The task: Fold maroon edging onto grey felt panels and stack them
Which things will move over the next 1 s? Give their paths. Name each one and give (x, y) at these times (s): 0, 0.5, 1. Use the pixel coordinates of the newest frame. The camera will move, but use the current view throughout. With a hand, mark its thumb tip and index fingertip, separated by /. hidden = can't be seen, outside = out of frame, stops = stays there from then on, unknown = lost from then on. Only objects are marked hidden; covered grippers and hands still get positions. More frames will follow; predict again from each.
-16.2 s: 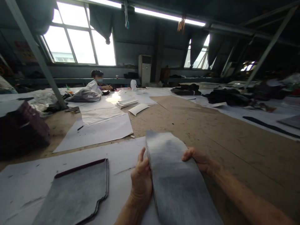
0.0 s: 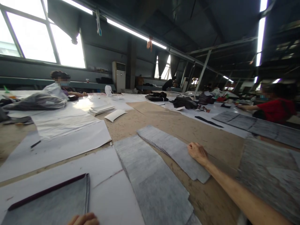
right hand: (188, 146)/(190, 148) (189, 144)/(191, 144) (185, 164)/(185, 156)

